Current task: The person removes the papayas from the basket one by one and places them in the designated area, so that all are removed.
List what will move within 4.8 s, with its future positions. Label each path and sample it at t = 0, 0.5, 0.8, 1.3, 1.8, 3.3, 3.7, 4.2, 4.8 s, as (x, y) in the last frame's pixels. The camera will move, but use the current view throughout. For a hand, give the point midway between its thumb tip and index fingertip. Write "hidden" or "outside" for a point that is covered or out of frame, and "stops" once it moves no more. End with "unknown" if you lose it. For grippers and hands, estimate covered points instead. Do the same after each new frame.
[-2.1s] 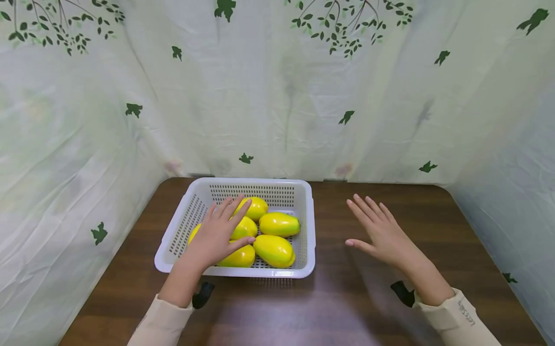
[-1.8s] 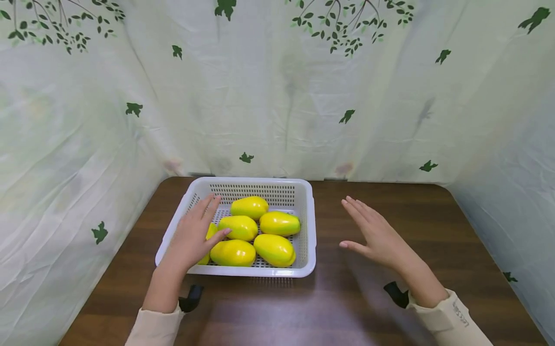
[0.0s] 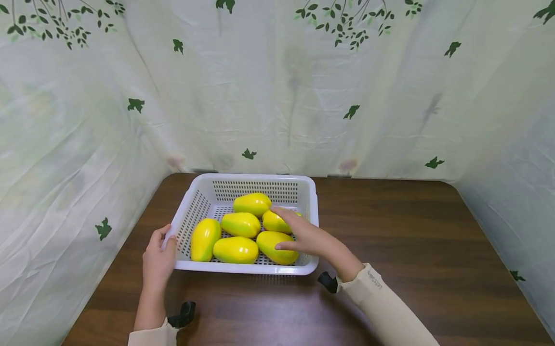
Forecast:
yellow-green papaya: (277, 247) (277, 247) (277, 247) (277, 247) (272, 243) (285, 209) (305, 200) (327, 199) (338, 214)
right hand: (265, 227) (262, 233) (262, 239) (263, 247) (261, 240) (282, 212) (301, 203) (322, 200) (330, 213)

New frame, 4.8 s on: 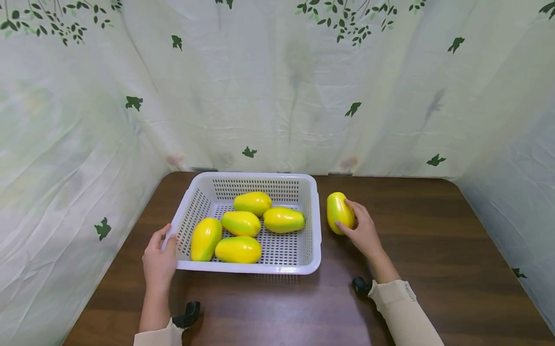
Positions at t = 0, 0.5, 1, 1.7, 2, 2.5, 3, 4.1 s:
right hand: (332, 211) (335, 212) (337, 208) (338, 207) (337, 202) (329, 193) (310, 182) (265, 185)

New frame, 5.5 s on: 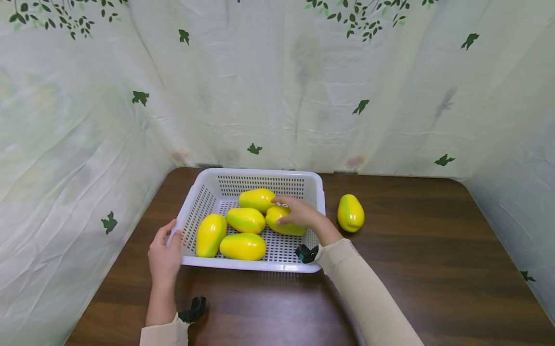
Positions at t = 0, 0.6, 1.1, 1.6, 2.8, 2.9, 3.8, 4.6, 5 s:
yellow-green papaya: (285, 221) (284, 222) (279, 218) (276, 204) (305, 187) (311, 188) (366, 197) (374, 215) (372, 217)
right hand: (266, 212) (266, 213) (263, 208) (263, 193) (296, 179) (303, 179) (361, 186) (371, 201) (370, 204)

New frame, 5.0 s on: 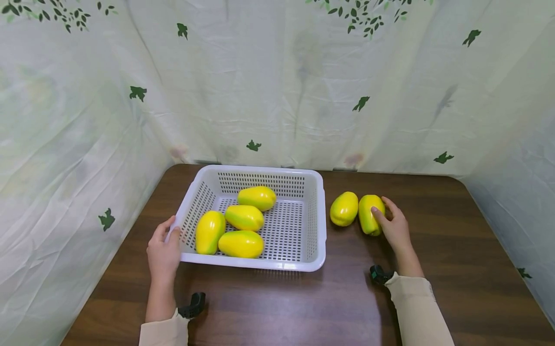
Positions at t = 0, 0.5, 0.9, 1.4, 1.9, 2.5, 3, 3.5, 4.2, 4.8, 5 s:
right hand: (370, 202) (373, 202) (374, 192) (365, 178) (335, 162) (275, 166) (255, 178) (250, 189) (249, 196) stops

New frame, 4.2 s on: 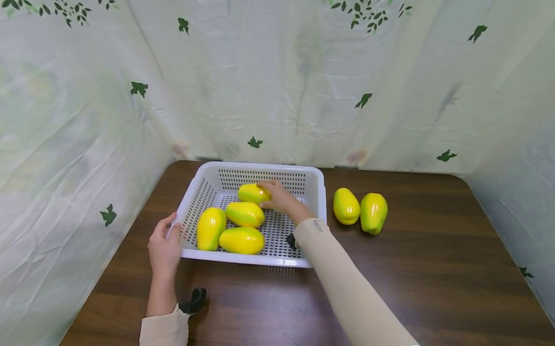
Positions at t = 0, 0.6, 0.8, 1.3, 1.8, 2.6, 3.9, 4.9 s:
yellow-green papaya: (256, 194) (255, 195) (255, 194) (253, 191) (248, 186) (249, 175) (280, 161) (344, 179)
right hand: (250, 193) (251, 192) (252, 192) (250, 189) (247, 185) (251, 177) (286, 170) (346, 191)

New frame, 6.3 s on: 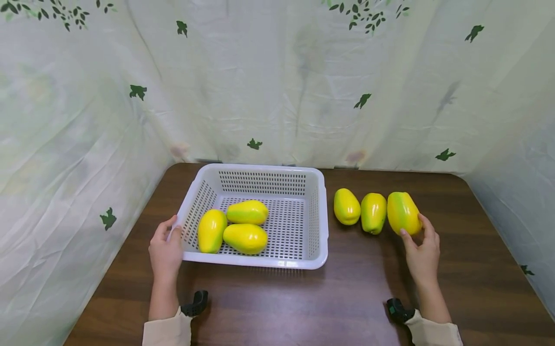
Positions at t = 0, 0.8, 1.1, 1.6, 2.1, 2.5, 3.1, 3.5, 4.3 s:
right hand: (403, 222) (400, 225) (402, 223) (405, 218) (396, 204) (377, 190) (341, 174) (309, 166) (255, 172)

